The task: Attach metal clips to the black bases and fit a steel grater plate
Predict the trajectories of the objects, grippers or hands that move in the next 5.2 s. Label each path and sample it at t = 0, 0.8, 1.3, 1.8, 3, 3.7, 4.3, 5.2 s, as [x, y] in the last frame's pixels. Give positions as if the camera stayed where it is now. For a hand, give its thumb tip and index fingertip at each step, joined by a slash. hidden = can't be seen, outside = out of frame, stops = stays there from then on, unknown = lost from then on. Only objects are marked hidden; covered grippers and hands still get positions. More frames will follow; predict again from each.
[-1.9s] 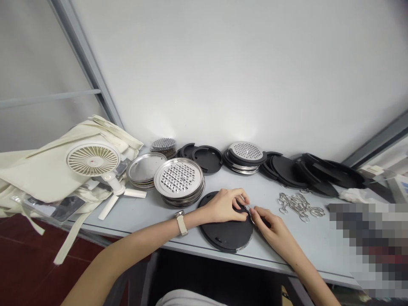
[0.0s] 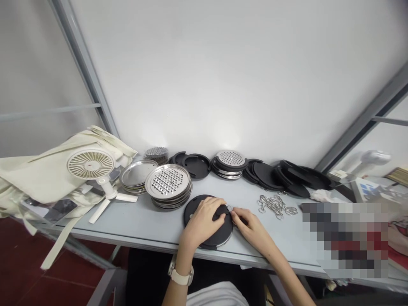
left hand: [223, 214]/[229, 203] [223, 212]/[233, 206] [220, 214]/[236, 204] [220, 215]/[237, 207] [219, 214]/[232, 204] stops
right hand: [232, 211]/[235, 225] [229, 212]/[231, 223] [230, 211]/[228, 220] [230, 213]/[229, 220] [229, 210]/[230, 221] [231, 209]/[231, 220] [231, 209]/[233, 220] [229, 209]/[226, 218]

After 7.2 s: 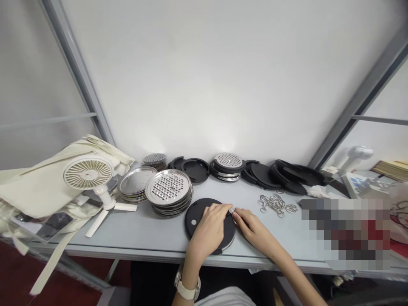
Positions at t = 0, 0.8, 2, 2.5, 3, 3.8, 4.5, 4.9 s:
right hand: [233, 214]/[233, 223] [235, 211]/[238, 223] [234, 215]/[236, 225] [235, 214]/[237, 224] [237, 211]/[240, 223] [233, 215]/[235, 225] [235, 214]/[241, 226] [234, 215]/[241, 228]

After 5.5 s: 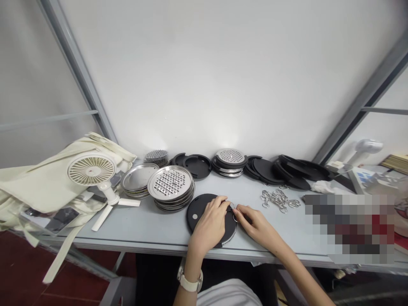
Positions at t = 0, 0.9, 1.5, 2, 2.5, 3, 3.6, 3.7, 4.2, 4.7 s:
left hand: [224, 212]/[235, 203] [224, 212]/[235, 206] [222, 212]/[234, 208] [227, 215]/[238, 203] [225, 217]/[237, 197] [229, 215]/[243, 204] [228, 215]/[243, 201] [228, 215]/[244, 200] [226, 216]/[238, 197] [227, 215]/[240, 198]
right hand: [234, 211]/[241, 222] [234, 210]/[241, 223] [239, 208]/[246, 221] [235, 209]/[240, 221] [236, 209]/[236, 218] [235, 209]/[232, 215] [238, 206]/[241, 218] [239, 206]/[242, 217] [237, 208]/[241, 219] [238, 208]/[245, 221]

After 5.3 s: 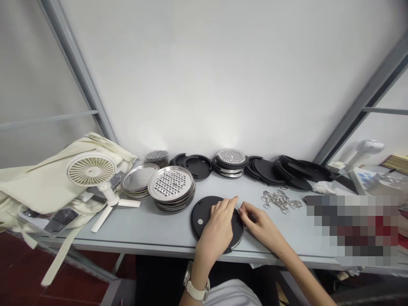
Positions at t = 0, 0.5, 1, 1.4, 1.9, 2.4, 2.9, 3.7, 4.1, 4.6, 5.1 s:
left hand: [229, 215]/[242, 198] [231, 214]/[238, 204] [231, 213]/[239, 207] [231, 213]/[238, 205] [230, 213]/[238, 211] [231, 213]/[237, 214] [230, 213]/[238, 217] [232, 215]/[238, 214] [231, 215]/[235, 212] stops
right hand: [239, 210]/[247, 220] [239, 211]/[247, 221] [241, 208]/[248, 220] [238, 210]/[245, 220] [237, 213]/[245, 222] [238, 213]/[245, 221] [239, 211]/[242, 215] [239, 208]/[235, 208] [238, 211]/[235, 211] [239, 212]/[236, 211] [241, 206]/[239, 206]

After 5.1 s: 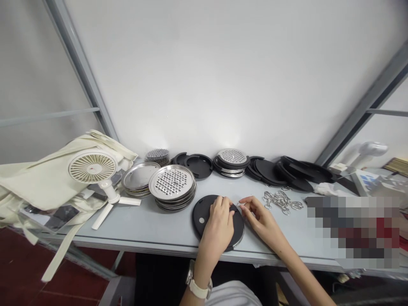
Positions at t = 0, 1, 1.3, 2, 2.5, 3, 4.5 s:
small metal clip: [242, 205] [237, 205] [235, 205] [234, 206] [233, 206] [236, 206] [239, 205]
right hand: [242, 206]/[240, 206] [238, 203]/[242, 214] [238, 204]/[242, 215] [238, 206]/[243, 216] [237, 207]/[240, 217] [238, 206]/[240, 217] [239, 207]/[245, 217]

